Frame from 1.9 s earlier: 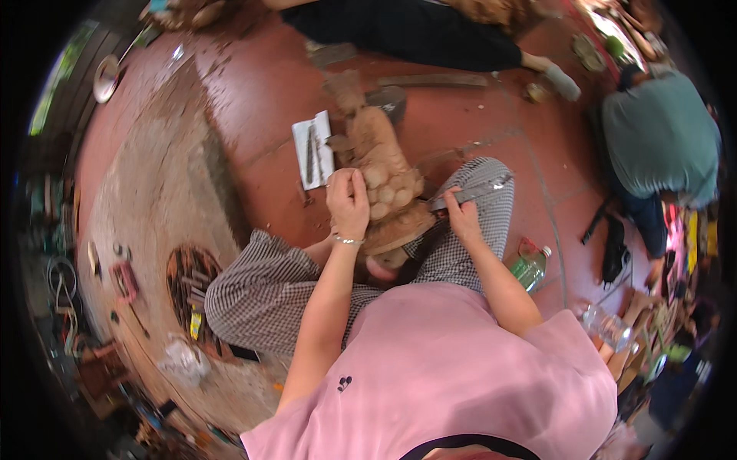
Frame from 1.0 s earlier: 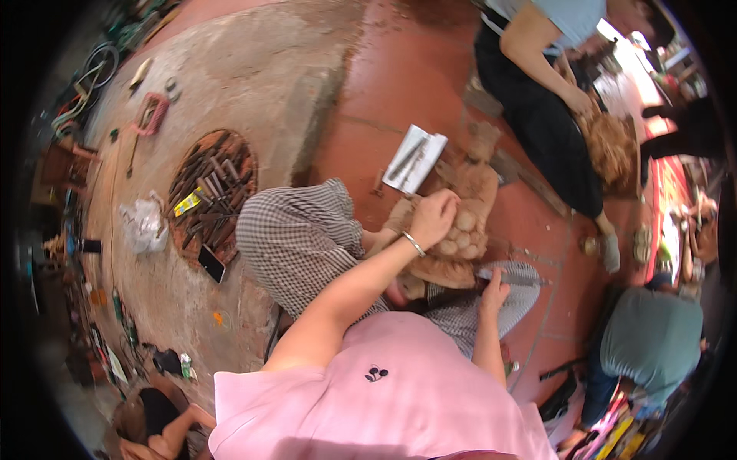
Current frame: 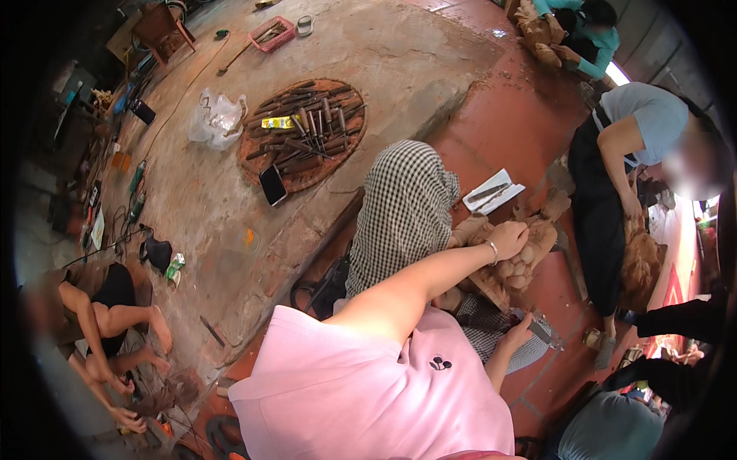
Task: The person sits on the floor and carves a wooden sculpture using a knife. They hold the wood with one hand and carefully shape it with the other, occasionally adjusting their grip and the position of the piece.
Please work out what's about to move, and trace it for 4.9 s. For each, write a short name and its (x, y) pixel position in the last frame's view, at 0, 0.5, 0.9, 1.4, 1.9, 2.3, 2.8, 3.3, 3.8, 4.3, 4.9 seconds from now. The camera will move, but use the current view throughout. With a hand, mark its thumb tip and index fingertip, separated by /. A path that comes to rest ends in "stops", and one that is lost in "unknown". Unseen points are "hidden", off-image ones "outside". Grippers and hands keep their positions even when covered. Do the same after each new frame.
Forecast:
carved wooden statue: (525, 248) (526, 256) (523, 254) (528, 249) (526, 245) (528, 245) (524, 247) (515, 250) (509, 254) stops
long flat carving knife: (539, 329) (539, 334) (535, 337) (533, 328) (537, 321) (533, 326) (525, 323) (524, 320) (524, 320) (526, 321) (528, 325)
left hand: (525, 231)/(520, 234) (527, 232)/(521, 234) (525, 233)/(520, 234) (526, 239)/(525, 240) (519, 242)/(520, 243) (512, 246)/(512, 245) (505, 242)/(503, 241) (503, 231)/(495, 229) (493, 230)/(481, 229) (491, 230)/(477, 229) (495, 229)/(482, 233)
right hand: (531, 313)/(524, 311) (531, 316)/(526, 313) (528, 321)/(522, 319) (524, 320)/(515, 322) (529, 315)/(517, 316) (526, 318)/(512, 318) (519, 313)/(508, 316) stops

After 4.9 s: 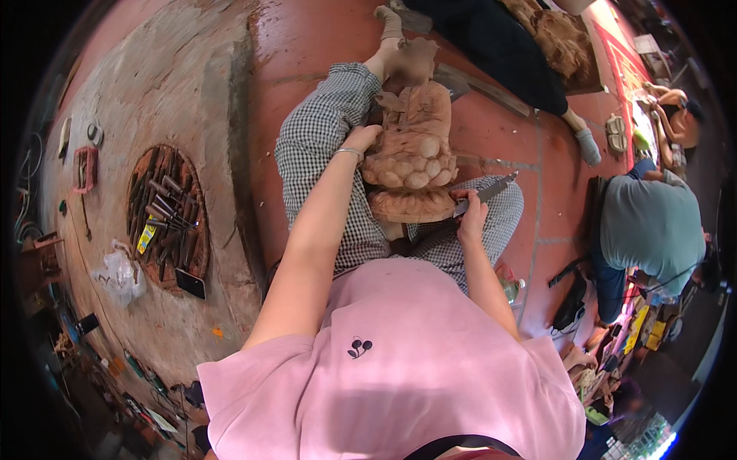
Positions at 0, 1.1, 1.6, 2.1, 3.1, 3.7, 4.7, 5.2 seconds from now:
long flat carving knife: (488, 192) (483, 191) (481, 171) (484, 169) (489, 170) (488, 170) (491, 168) (491, 180)
left hand: (380, 126)/(374, 137) (376, 130)/(368, 140) (371, 122)/(365, 130) (383, 121)/(377, 136) (376, 114)/(382, 128) (378, 124)/(388, 128) (393, 110)/(392, 128) (385, 108)/(393, 126)
right hand: (471, 190)/(457, 195) (471, 189)/(458, 178) (460, 171)/(454, 157) (469, 166)/(459, 155) (475, 167)/(462, 157) (474, 166)/(462, 156) (477, 169)/(466, 163) (473, 179)/(464, 169)

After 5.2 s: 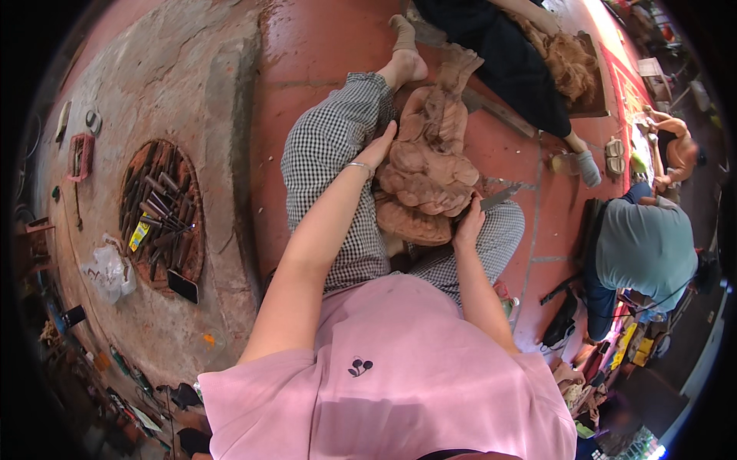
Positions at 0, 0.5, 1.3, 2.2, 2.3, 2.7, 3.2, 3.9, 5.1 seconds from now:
carved wooden statue: (428, 153) (427, 150) (426, 150) (417, 145) (417, 147) (410, 144) (406, 148) (408, 148) (402, 150)
long flat carving knife: (494, 199) (492, 200) (481, 188) (515, 180) (521, 183) (487, 186) (490, 184) (487, 153) (482, 151)
left hand: (395, 120)/(400, 139) (388, 128)/(397, 136) (395, 133)/(388, 142) (393, 163)/(379, 142) (397, 174)/(386, 148) (425, 208)/(434, 190) (425, 207)/(431, 191) (427, 211)/(428, 209) (443, 217)/(439, 211)
right hand: (477, 197)/(468, 186) (477, 196)/(467, 184) (466, 192)/(452, 183) (492, 176)/(483, 171) (490, 172)/(483, 165) (434, 168)/(439, 155) (435, 166)/(439, 166) (437, 156)/(439, 150) (427, 152)/(436, 148)

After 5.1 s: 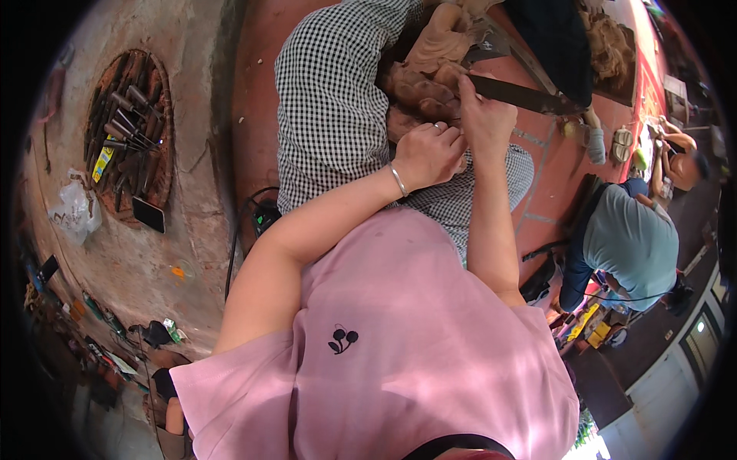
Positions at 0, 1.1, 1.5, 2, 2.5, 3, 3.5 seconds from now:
long flat carving knife: (522, 95) (525, 67) (529, 71) (532, 82) (537, 86) (430, 19) (407, 24)
right hand: (460, 79)/(469, 77) (468, 70)/(473, 73) (475, 80)/(477, 80) (482, 75)/(474, 72) (483, 92)/(479, 84) (460, 72)/(456, 58) (454, 66)/(453, 56)

